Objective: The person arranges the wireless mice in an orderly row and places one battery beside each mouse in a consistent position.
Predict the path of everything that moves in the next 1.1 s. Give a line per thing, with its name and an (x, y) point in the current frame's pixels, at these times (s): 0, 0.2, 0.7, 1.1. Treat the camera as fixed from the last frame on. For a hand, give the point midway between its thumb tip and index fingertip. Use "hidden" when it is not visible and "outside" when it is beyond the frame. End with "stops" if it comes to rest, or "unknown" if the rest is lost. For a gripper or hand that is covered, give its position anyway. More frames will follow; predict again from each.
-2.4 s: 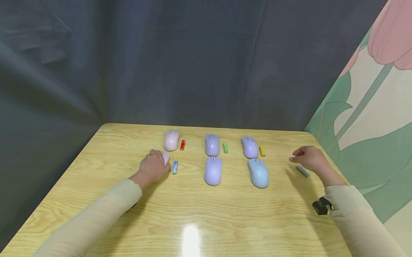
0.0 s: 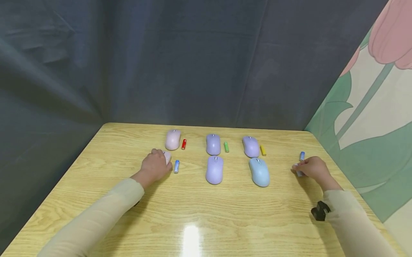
pale gray-blue battery: (299, 172) (295, 170) (283, 165) hidden
right hand: (301, 169) (298, 167) (285, 161) unknown

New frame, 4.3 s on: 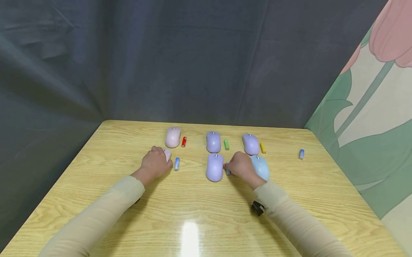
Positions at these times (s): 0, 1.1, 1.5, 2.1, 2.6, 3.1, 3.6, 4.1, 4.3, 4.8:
right hand: (233, 169) (233, 168) (233, 168) (237, 164) (248, 150) (275, 138) (297, 146) (306, 150) stops

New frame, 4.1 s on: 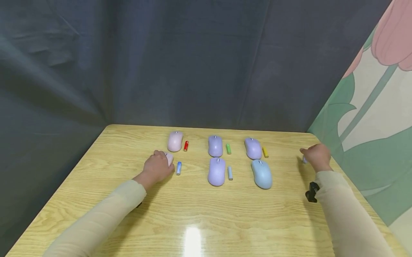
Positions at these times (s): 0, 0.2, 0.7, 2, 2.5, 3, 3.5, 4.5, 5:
blue battery: (305, 159) (305, 159) (302, 157) (302, 153) (304, 151) (297, 155) (288, 163) (276, 173) (275, 174)
right hand: (309, 154) (309, 153) (311, 156) (307, 155) (307, 149) (299, 152) (290, 160) (279, 171) (279, 174)

